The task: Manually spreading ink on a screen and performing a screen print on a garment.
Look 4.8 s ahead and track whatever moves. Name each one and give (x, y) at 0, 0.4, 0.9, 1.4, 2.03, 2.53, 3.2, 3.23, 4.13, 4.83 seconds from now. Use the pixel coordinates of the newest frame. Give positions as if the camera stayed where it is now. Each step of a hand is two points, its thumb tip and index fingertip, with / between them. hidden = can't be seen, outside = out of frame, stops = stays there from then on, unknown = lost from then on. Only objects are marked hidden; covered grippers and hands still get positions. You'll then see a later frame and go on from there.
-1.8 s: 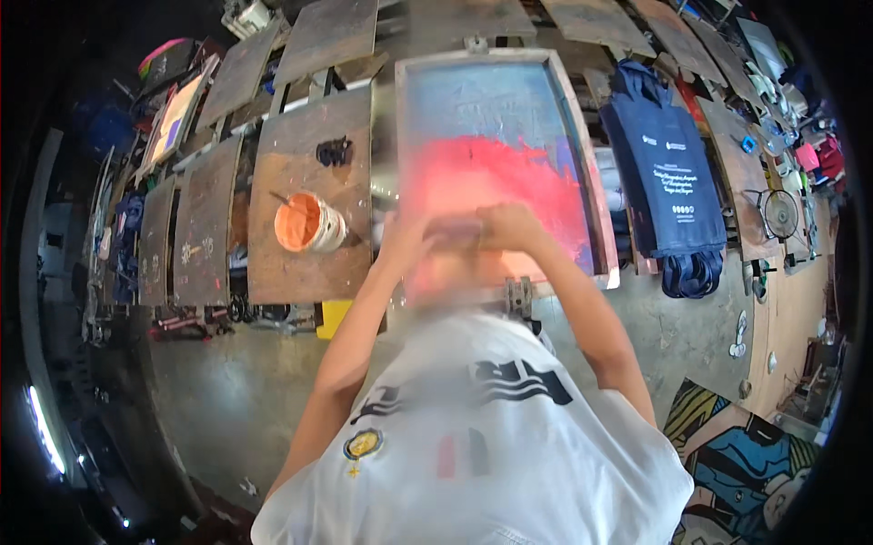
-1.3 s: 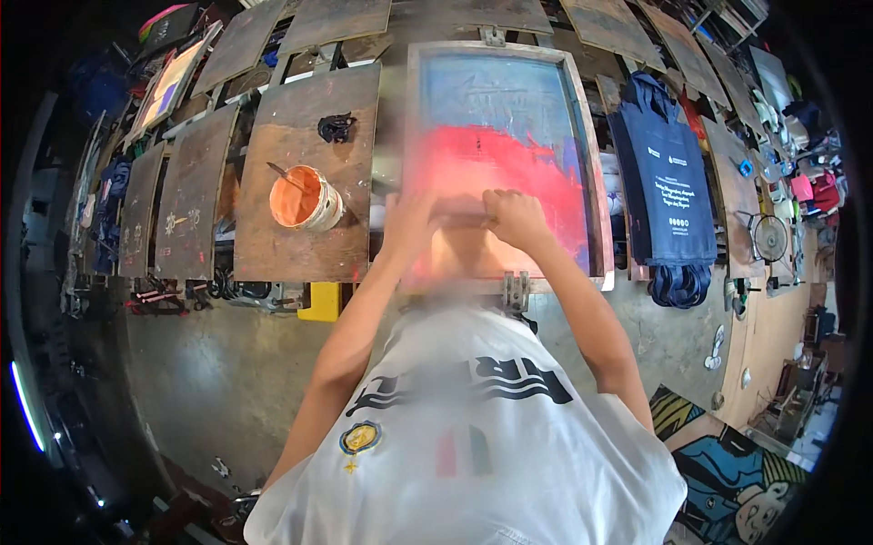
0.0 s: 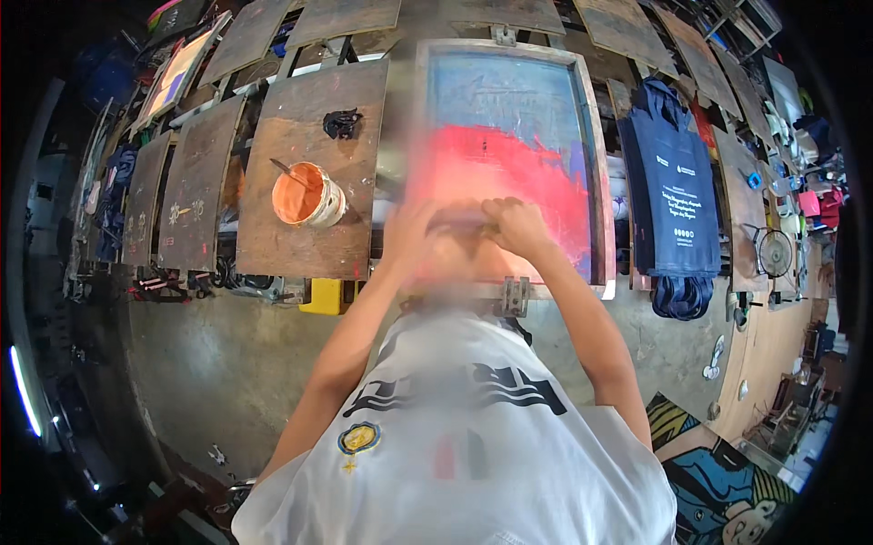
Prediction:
wooden-handled squeegee: (461, 221) (464, 243) (461, 217) (511, 205) (451, 212) (489, 183) (506, 196) (503, 196) (491, 198) (454, 200)
left hand: (445, 230)/(440, 206) (448, 248)/(441, 226) (445, 222)/(441, 198) (491, 200)/(506, 183) (445, 221)/(431, 201) (468, 183)/(469, 162) (495, 185)/(509, 166) (492, 186)/(504, 167) (475, 194)/(482, 169) (447, 207)/(435, 181)
right hand: (484, 231)/(493, 216) (488, 250)/(493, 234) (487, 230)/(491, 211) (518, 238)/(531, 228) (481, 210)/(478, 190) (504, 209)/(514, 194) (512, 222)/(529, 217) (512, 223)/(528, 216) (498, 228)/(513, 207) (484, 206)/(488, 177)

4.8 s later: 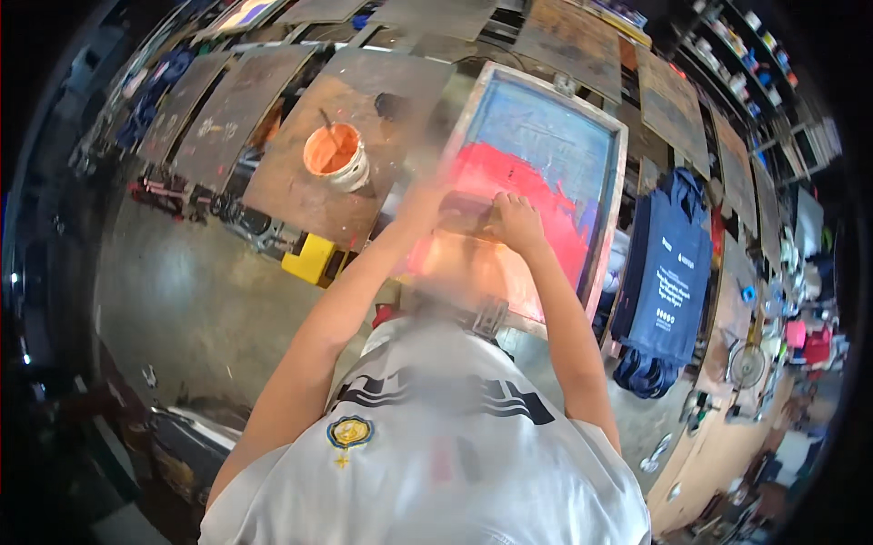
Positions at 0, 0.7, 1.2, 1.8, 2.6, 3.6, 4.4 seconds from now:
wooden-handled squeegee: (465, 213) (528, 216) (479, 210) (448, 198) (476, 223) (480, 219) (473, 247)
left hand: (456, 216)/(454, 189) (513, 207)/(532, 191) (467, 212)/(467, 189) (436, 216)/(422, 204) (468, 215)/(466, 194) (467, 220)/(469, 197) (450, 247)/(455, 226)
right hand: (490, 228)/(502, 202) (516, 241)/(546, 237) (496, 232)/(512, 207) (469, 196)/(459, 172) (495, 245)/(511, 223) (497, 242)/(514, 227) (488, 269)/(505, 250)

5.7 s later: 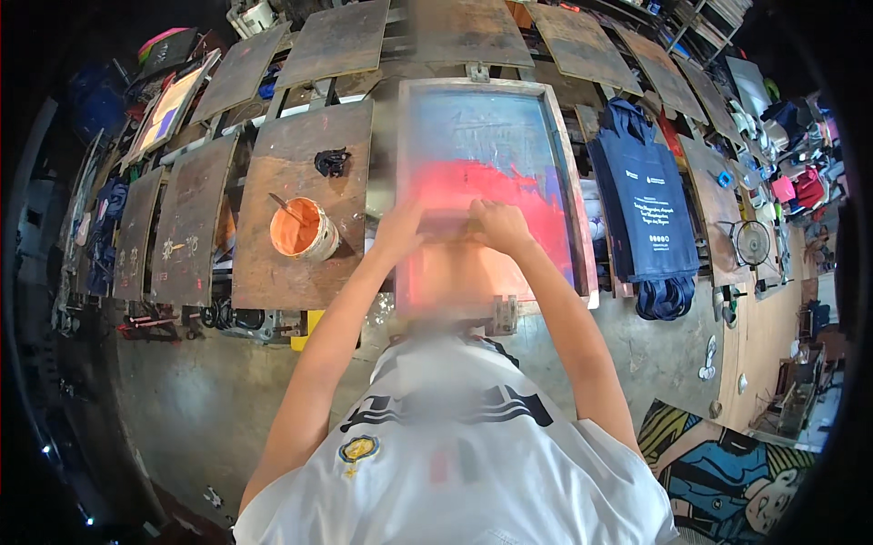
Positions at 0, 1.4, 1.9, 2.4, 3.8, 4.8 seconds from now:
wooden-handled squeegee: (447, 223) (450, 258) (449, 275) (471, 240) (447, 225) (428, 229)
left hand: (428, 235)/(422, 205) (432, 272)/(424, 245) (434, 290)/(427, 263) (449, 236)/(455, 211) (433, 235)/(425, 208) (425, 248)/(406, 223)
right hand: (469, 239)/(479, 214) (473, 264)/(477, 241) (480, 276)/(482, 260) (488, 257)/(502, 245) (475, 236)/(480, 215) (455, 224)/(452, 203)

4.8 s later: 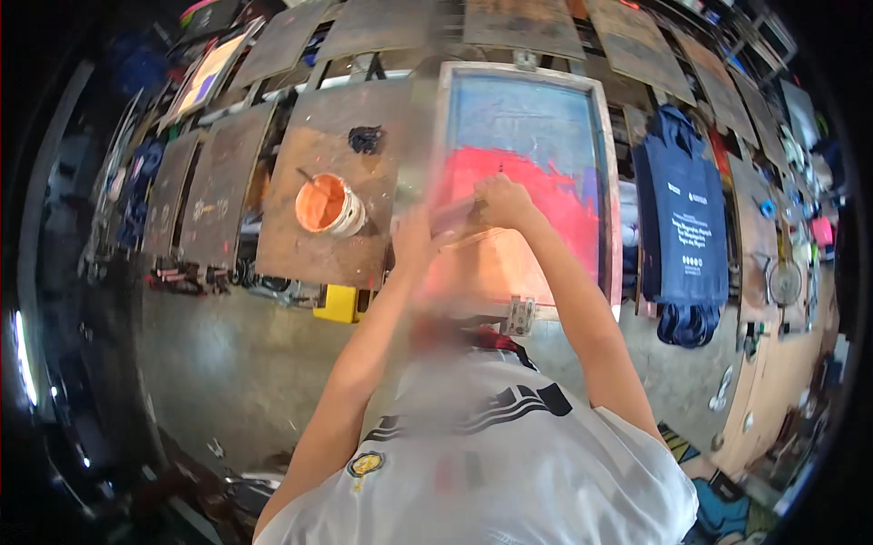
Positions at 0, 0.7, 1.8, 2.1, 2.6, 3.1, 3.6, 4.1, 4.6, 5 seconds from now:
wooden-handled squeegee: (456, 217) (491, 211) (510, 225) (534, 226) (477, 219) (489, 215) (456, 230) (480, 214) (451, 241) (470, 223)
left hand: (451, 235)/(433, 209) (474, 218)/(469, 186) (491, 224)/(503, 192) (515, 211)/(538, 193) (464, 228)/(459, 197) (469, 214)/(472, 182) (451, 245)/(430, 217) (464, 225)/(462, 191) (456, 262)/(426, 241) (461, 236)/(441, 207)
right hand: (485, 215)/(484, 193) (515, 227)/(527, 205) (518, 249)/(540, 237) (528, 252)/(554, 251) (499, 229)/(513, 206) (500, 240)/(520, 220) (483, 236)/(484, 203) (495, 238)/(512, 213) (478, 235)/(465, 208) (492, 237)/(495, 206)

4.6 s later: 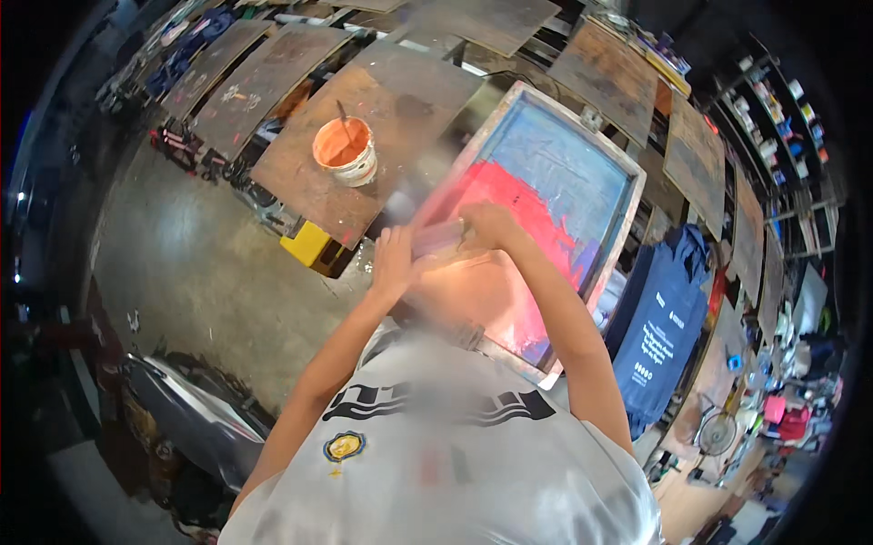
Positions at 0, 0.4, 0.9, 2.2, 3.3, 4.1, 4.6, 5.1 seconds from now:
wooden-handled squeegee: (438, 240) (463, 232) (469, 241) (473, 247) (465, 240) (463, 234) (465, 243) (449, 263)
left hand: (432, 261)/(415, 228) (448, 240)/(445, 204) (455, 247)/(465, 212) (454, 253)/(463, 220) (447, 249)/(458, 216) (443, 249)/(448, 213) (441, 242)/(451, 217) (425, 264)/(437, 240)
right hand: (464, 247)/(466, 218) (476, 256)/(494, 230) (479, 265)/(507, 251) (478, 274)/(506, 258) (470, 271)/(497, 256) (467, 263)/(493, 246) (472, 262)/(492, 250) (462, 284)/(481, 273)

